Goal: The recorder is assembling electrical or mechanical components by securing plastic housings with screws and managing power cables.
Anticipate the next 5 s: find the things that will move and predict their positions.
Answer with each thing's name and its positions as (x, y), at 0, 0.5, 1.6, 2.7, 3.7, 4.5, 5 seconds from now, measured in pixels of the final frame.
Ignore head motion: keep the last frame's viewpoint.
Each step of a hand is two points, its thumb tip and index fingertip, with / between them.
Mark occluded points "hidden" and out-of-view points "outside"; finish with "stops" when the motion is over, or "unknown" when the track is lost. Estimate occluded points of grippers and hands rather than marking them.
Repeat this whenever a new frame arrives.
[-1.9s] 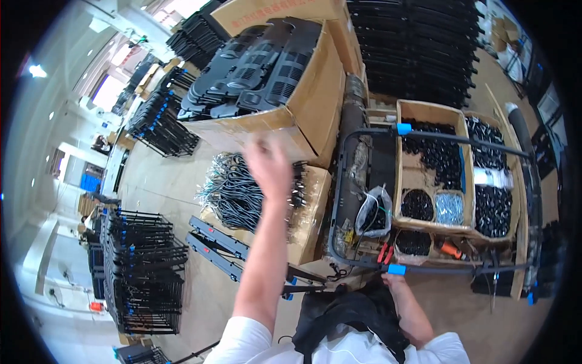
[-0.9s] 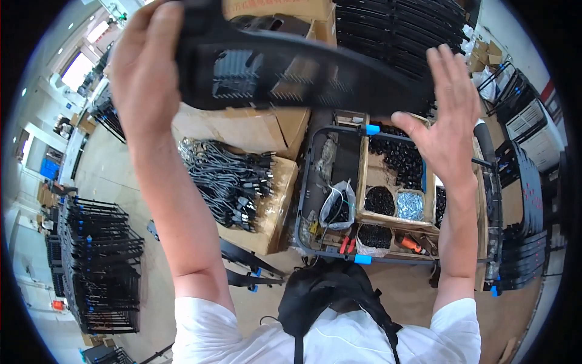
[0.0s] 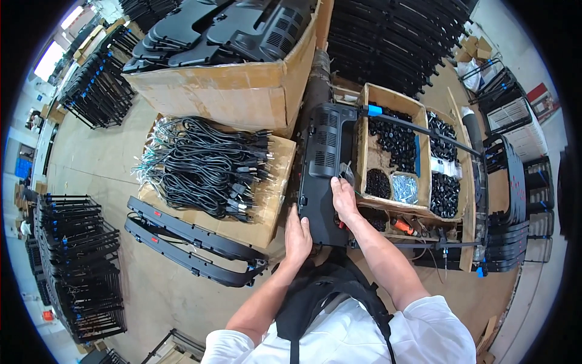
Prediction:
black vented plastic housing cover: (323, 173) (311, 172) (320, 164) stops
orange pneumatic screwdriver: (404, 227) (404, 227) hidden (402, 227) (435, 287) (426, 212) (397, 182)
handful of small black screws: hidden hidden hidden (360, 220) (379, 217) (363, 212) (346, 195)
left hand: (305, 220)/(294, 206) (296, 219)/(288, 204) (348, 209)/(350, 204) (364, 221)/(359, 220) (385, 214)/(384, 221) (361, 197)/(367, 204) (339, 180)/(350, 182)
right hand: (335, 178)/(333, 187) (324, 178)/(324, 185) (409, 195)/(400, 195) (391, 220)/(387, 224) (422, 285)/(426, 276) (413, 216)/(418, 195) (380, 189)/(386, 165)

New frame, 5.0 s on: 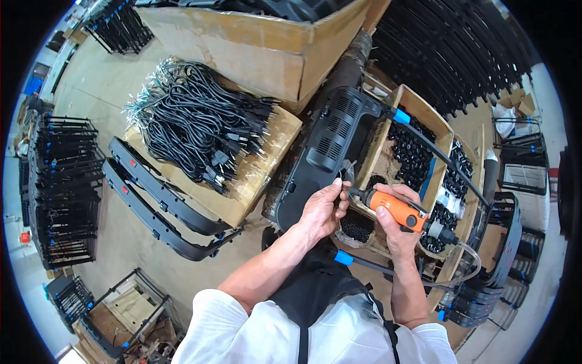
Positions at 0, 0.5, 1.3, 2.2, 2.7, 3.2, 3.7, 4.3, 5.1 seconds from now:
orange pneumatic screwdriver: (398, 210) (352, 151) (336, 146) (380, 270) (367, 290) (351, 274) (353, 266) (346, 268) (347, 275)
handful of small black screws: (338, 197) (332, 197) (335, 194) (322, 254) (323, 269) (310, 267) (303, 257) (305, 256) (309, 255)
left hand: (337, 180)/(348, 185) (328, 182)/(339, 182) (335, 183)/(343, 183) (319, 236)/(328, 239) (325, 251)/(334, 257) (313, 255)/(321, 261) (306, 250)/(313, 242) (306, 246)/(312, 240) (306, 238)/(311, 244)
right hand: (377, 211)/(394, 187) (330, 154)/(341, 131) (314, 153)/(317, 136) (362, 273)/(374, 250) (350, 290)/(361, 273) (332, 270)/(340, 255) (334, 267)/(342, 246) (328, 269)/(332, 254) (329, 277)/(334, 256)

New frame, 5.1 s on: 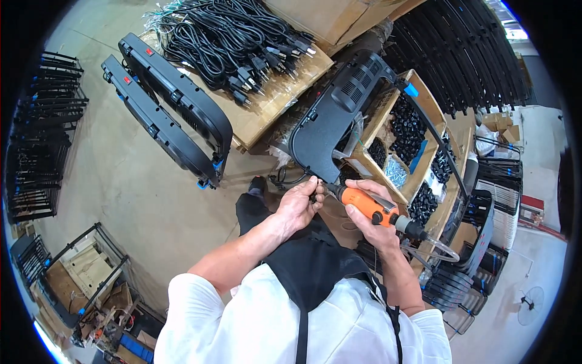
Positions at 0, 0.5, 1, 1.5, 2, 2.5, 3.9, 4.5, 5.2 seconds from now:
orange pneumatic screwdriver: (371, 207) (363, 203) (345, 190) (343, 185) (366, 168) (367, 155) (340, 140) (343, 135) (450, 118)
handful of small black screws: (314, 196) (312, 191) (308, 202) (295, 194) (305, 166) (307, 159) (309, 174) (299, 167) (391, 119)
left hand: (314, 177)/(318, 184) (311, 173)/(319, 177) (311, 182)/(320, 190) (300, 175)/(308, 178) (303, 146)/(315, 151) (304, 137)/(316, 143) (318, 157)/(320, 168) (302, 145)/(310, 155) (392, 102)/(398, 108)
right hand: (349, 209)/(358, 184) (341, 207)/(350, 181) (325, 190)/(329, 173) (323, 187)/(326, 168) (342, 172)/(353, 144) (341, 160)/(352, 131) (317, 142)/(323, 125) (322, 139)/(329, 117) (435, 116)/(441, 101)

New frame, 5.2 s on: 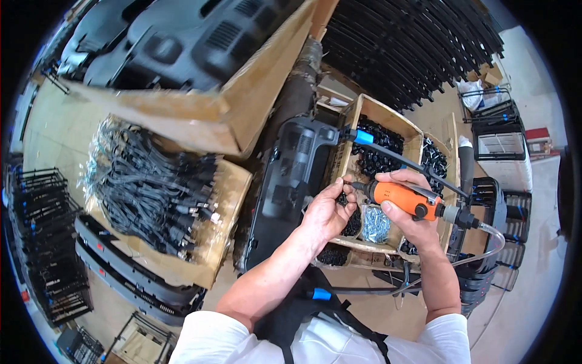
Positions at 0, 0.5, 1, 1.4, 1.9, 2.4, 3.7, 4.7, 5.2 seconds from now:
orange pneumatic screwdriver: (407, 200) (383, 135) (371, 128) (369, 127) (377, 130) (373, 119) (348, 105) (342, 125) (323, 114)
handful of small black screws: (342, 198) (347, 184) (337, 175) (336, 167) (329, 149) (328, 144) (322, 170) (299, 154) (316, 182)
left hand: (338, 177)/(348, 178) (346, 166)/(352, 169) (339, 157)/(345, 159) (330, 147)/(340, 152) (317, 133)/(327, 133) (317, 129)/(327, 126) (317, 156)/(324, 156) (285, 141)/(293, 136) (307, 168)/(317, 165)
right hand: (384, 207)/(392, 176) (370, 131)/(374, 110) (354, 131)/(355, 117) (353, 130)/(353, 115) (359, 130)/(360, 106) (349, 119)/(351, 95) (324, 113)/(324, 98) (308, 136)/(309, 108) (287, 130)/(288, 114)

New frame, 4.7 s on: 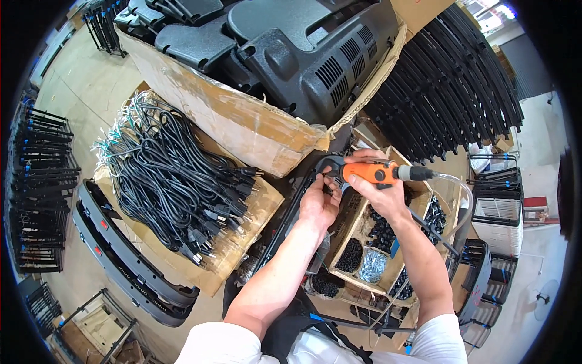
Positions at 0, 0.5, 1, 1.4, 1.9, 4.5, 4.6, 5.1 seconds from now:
black vented plastic housing cover: (296, 218) (296, 218) (296, 218) (296, 218) (296, 218) (142, 292) (148, 281) (121, 262)
black metal frame with blue clips: (368, 257) (368, 257) (368, 257) (368, 257) (368, 257) (153, 293) (157, 284) (177, 281)
orange pneumatic screwdriver: (373, 173) (355, 158) (360, 161) (418, 319) outside (354, 291) stops
handful of small black screws: (327, 188) (337, 218) (322, 255) (332, 275) hidden hidden hidden hidden
left hand: (318, 173)/(326, 171) (332, 204)/(341, 203) (320, 243)/(328, 241) (337, 263)/(344, 267) (336, 313)/(327, 304) (110, 250)/(106, 242) (112, 239)/(109, 231) (166, 292)/(167, 288)
right hand: (352, 179)/(357, 153) (333, 168)/(336, 153) (336, 171)/(342, 151) (402, 313)/(418, 296) (363, 360)/(367, 357) (216, 330)/(213, 324) (212, 321)/(211, 314) (251, 330)/(253, 327)

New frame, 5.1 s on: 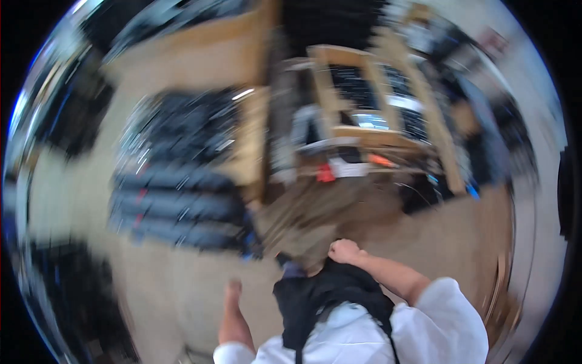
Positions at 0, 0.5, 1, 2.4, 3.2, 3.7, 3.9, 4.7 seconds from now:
black metal frame with blue clips: hidden (507, 201) (509, 208) (436, 102) (387, 138) (461, 129) stops
black pneumatic rivet gun: (437, 180) (437, 180) (437, 180) (437, 180) (427, 175) (455, 189) (487, 190) (495, 173)
left hand: (241, 280)/(241, 279) (307, 241)/(306, 244) (443, 189)/(440, 188) (301, 138)/(302, 146) (277, 145)/(265, 134) (450, 141)/(448, 142) (489, 160)/(487, 164) (498, 165)/(497, 168)
right hand: (331, 253)/(332, 252) (489, 203)/(488, 207) (507, 211)/(501, 215) (497, 167)/(494, 166) (425, 179)/(430, 181) (452, 192)/(454, 194) (484, 193)/(482, 197) (490, 174)/(489, 179)

